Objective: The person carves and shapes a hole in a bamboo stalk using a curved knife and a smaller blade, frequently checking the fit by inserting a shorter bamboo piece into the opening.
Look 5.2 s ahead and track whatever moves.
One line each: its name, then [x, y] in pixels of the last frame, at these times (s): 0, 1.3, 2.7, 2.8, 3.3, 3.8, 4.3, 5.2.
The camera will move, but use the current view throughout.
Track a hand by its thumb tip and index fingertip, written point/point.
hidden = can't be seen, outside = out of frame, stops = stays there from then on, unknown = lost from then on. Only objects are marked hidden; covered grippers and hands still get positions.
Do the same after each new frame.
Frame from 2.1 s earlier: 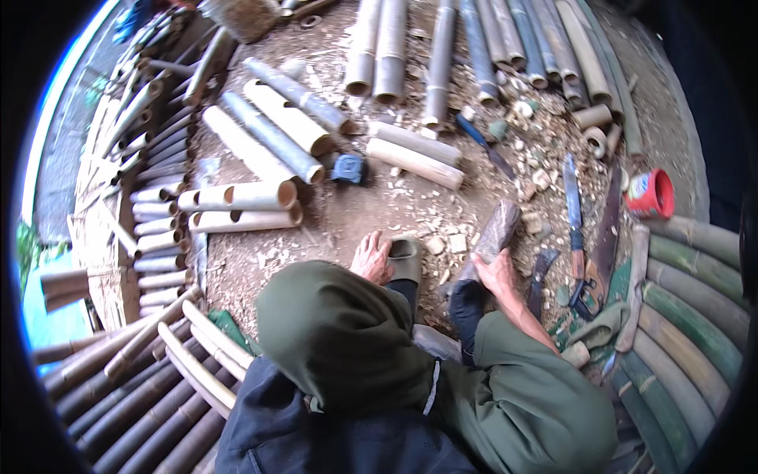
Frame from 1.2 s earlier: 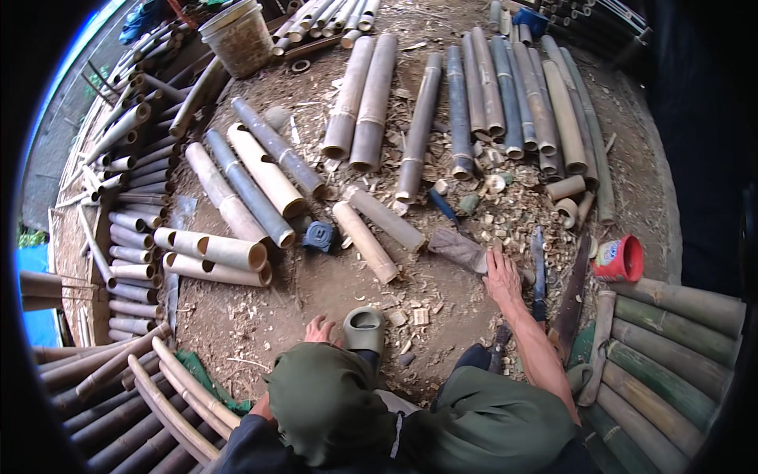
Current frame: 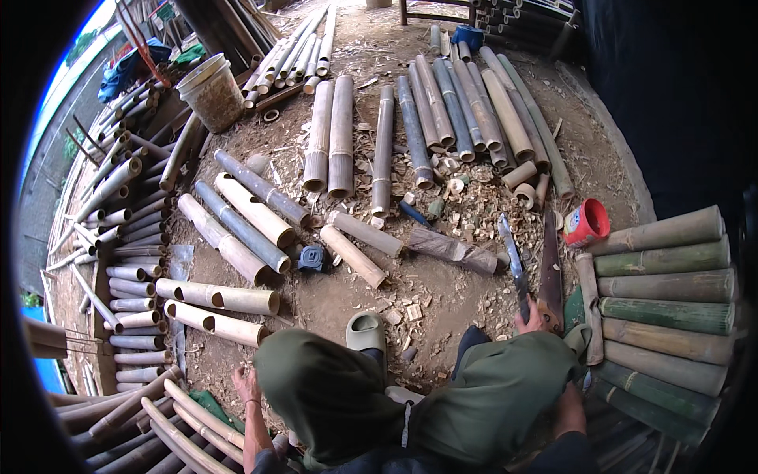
dark bamboo stalk: [242, 226] [253, 229] [456, 270] [454, 269] [460, 267] [456, 271] stops
dark bamboo stalk: [413, 130] [413, 130] [413, 130] [413, 130] [426, 171] [428, 249] [434, 273] [437, 267]
curved knife: [522, 299] [538, 258] stops
left hand: [251, 369]/[243, 367] [283, 241]/[281, 251] [409, 212]/[393, 200] [417, 189]/[396, 180] [405, 194]/[429, 206] [436, 315]/[417, 298] [425, 332]/[421, 325] [443, 336]/[416, 309]
right hand: [517, 315]/[531, 300] [553, 292]/[559, 279] [449, 309]/[458, 295] [444, 311]/[459, 299] [450, 315]/[456, 304] [453, 308]/[455, 309] [453, 310]/[456, 312] [448, 314]/[456, 316]

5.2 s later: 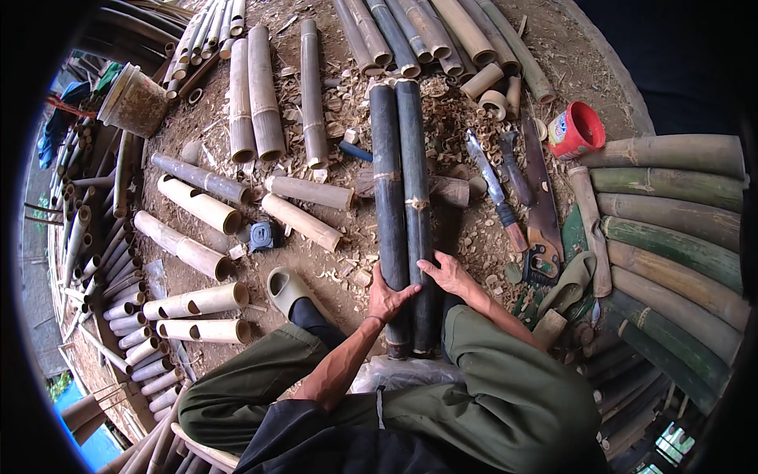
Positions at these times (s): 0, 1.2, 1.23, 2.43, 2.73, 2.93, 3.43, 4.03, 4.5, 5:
curved knife: [515, 168] [518, 164] [525, 149] [551, 260] [554, 259] [552, 255] [499, 207] [422, 199] [418, 195] [416, 191]
left hand: [418, 287]/[382, 259] [417, 286]/[381, 256] [417, 284]/[383, 254] [416, 270]/[380, 245] [418, 269]/[382, 245] [419, 271]/[381, 246] [417, 283]/[380, 256] [420, 289]/[380, 262] unknown
right hand: [418, 261]/[431, 257] [515, 172]/[524, 160] [521, 170]/[528, 161] [544, 260]/[545, 243] [544, 257]/[546, 247] [545, 251]/[543, 242] [493, 210]/[489, 193] [425, 212]/[432, 209] stops

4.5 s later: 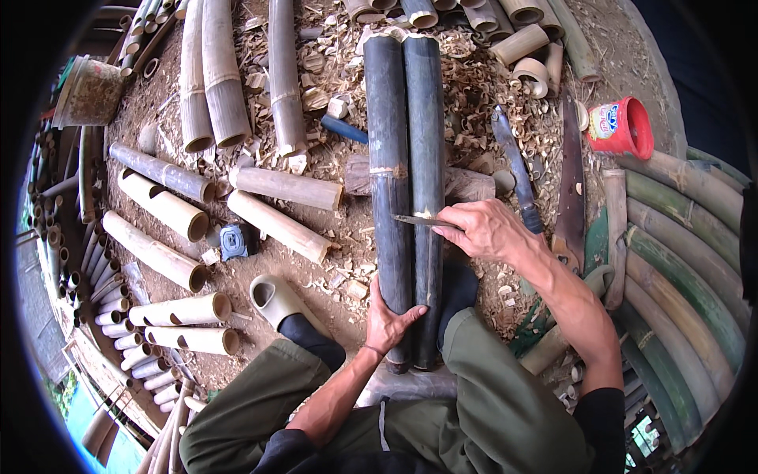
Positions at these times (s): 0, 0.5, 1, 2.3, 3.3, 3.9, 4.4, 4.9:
dark bamboo stalk: [427, 201] [427, 198] hidden [433, 207] [433, 207] [424, 209] [430, 216] [430, 213]
dark bamboo stalk: [391, 198] [391, 196] hidden [398, 203] [258, 119] [252, 49] stops
curved knife: [441, 223] [439, 221] [438, 219] [539, 273] [504, 280] stops
right hand: [440, 230]/[448, 223] [438, 231]/[448, 223] [440, 230]/[451, 224] [533, 268]/[543, 237] [504, 305]/[522, 281] [497, 316]/[513, 297] [489, 347]/[504, 331] [493, 279]/[508, 255]

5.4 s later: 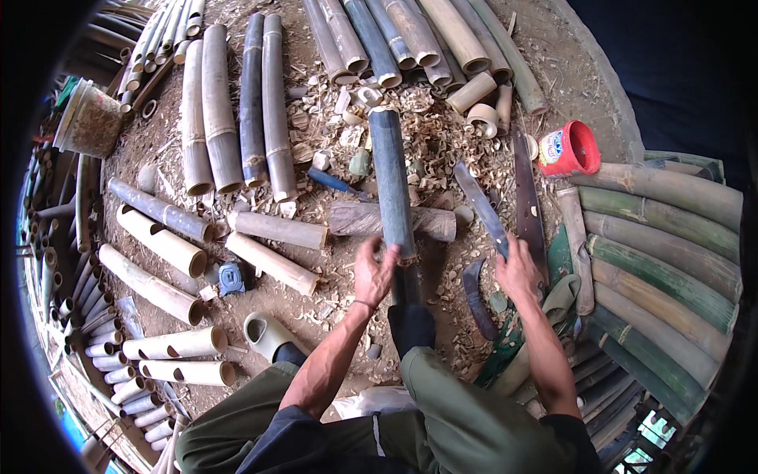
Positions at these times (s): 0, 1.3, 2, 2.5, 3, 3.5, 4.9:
long machete: [491, 223] [515, 244] [449, 248] [444, 261] [439, 253] stops
short pale bamboo piece: [272, 263] [272, 263] [272, 263] [276, 259] [369, 273] [405, 267] [433, 253]
short tan bamboo piece: [278, 229] [278, 229] [278, 229] [278, 229] [278, 229] [263, 258] [333, 121]
left hand: [396, 248]/[376, 234] [423, 291]/[395, 275] [384, 284]/[366, 268] [291, 256]/[285, 259] [332, 279]/[329, 258] [301, 242]/[295, 236] [349, 162]/[324, 169]
right hand: [500, 258]/[512, 235] [500, 274]/[507, 266] [442, 285]/[455, 269] [441, 300]/[457, 272] [392, 316]/[392, 289] [431, 315]/[436, 288] [424, 298]/[435, 272]

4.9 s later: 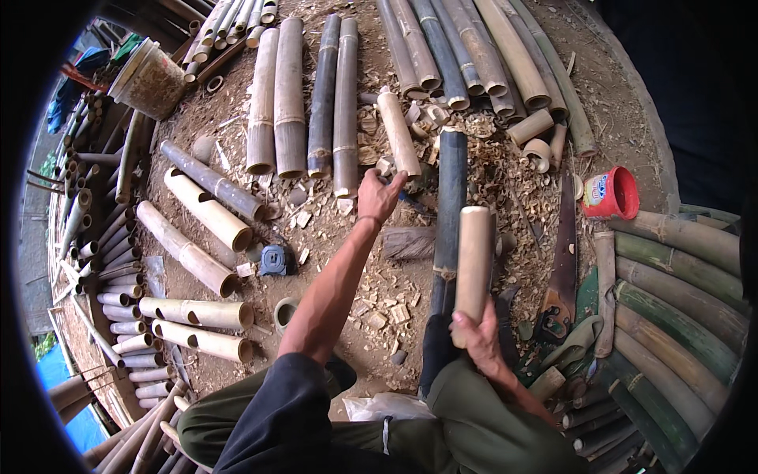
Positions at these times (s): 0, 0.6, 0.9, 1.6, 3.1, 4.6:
long machete: [481, 272] [481, 272] [481, 272] [483, 284] [502, 256] [357, 186]
short pale bamboo piece: [473, 273] [531, 206] stops
short tan bamboo piece: [398, 134] [339, 193] [410, 245] [425, 286] [416, 283] [372, 314]
thick wooden club mallet: [545, 385] [545, 385] [545, 385] [545, 385] [545, 385] [526, 392]
left hand: [405, 174]/[380, 177] [275, 163]/[295, 138] [365, 165]/[414, 160] [448, 300]/[434, 265] [448, 297]/[417, 258] [366, 217]/[356, 220]
right hand: [458, 314]/[470, 291] [470, 238]/[483, 201] [418, 315]/[401, 289] [473, 324]/[494, 302] [524, 265]/[523, 257] [504, 408]/[518, 404]

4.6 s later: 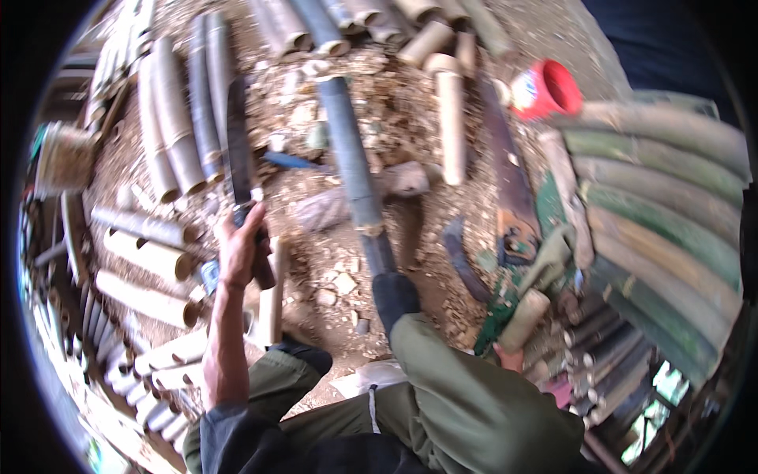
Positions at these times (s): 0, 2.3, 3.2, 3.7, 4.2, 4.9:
long machete: [243, 178] [309, 208] [320, 241] [318, 254] [318, 253] [317, 245]
thick wooden club mallet: [521, 324] [374, 196] [507, 149] [463, 150] [387, 184] [386, 296]
left hand: [272, 202]/[268, 207] [298, 221]/[275, 224] [299, 263]/[289, 253] [298, 270]/[288, 265] [297, 268]/[289, 263] [296, 259]/[287, 258]
right hand: [502, 346]/[517, 338] [413, 242]/[407, 179] [493, 216]/[511, 159] [473, 231]/[485, 160] [441, 259]/[442, 180] [445, 282]/[404, 259]

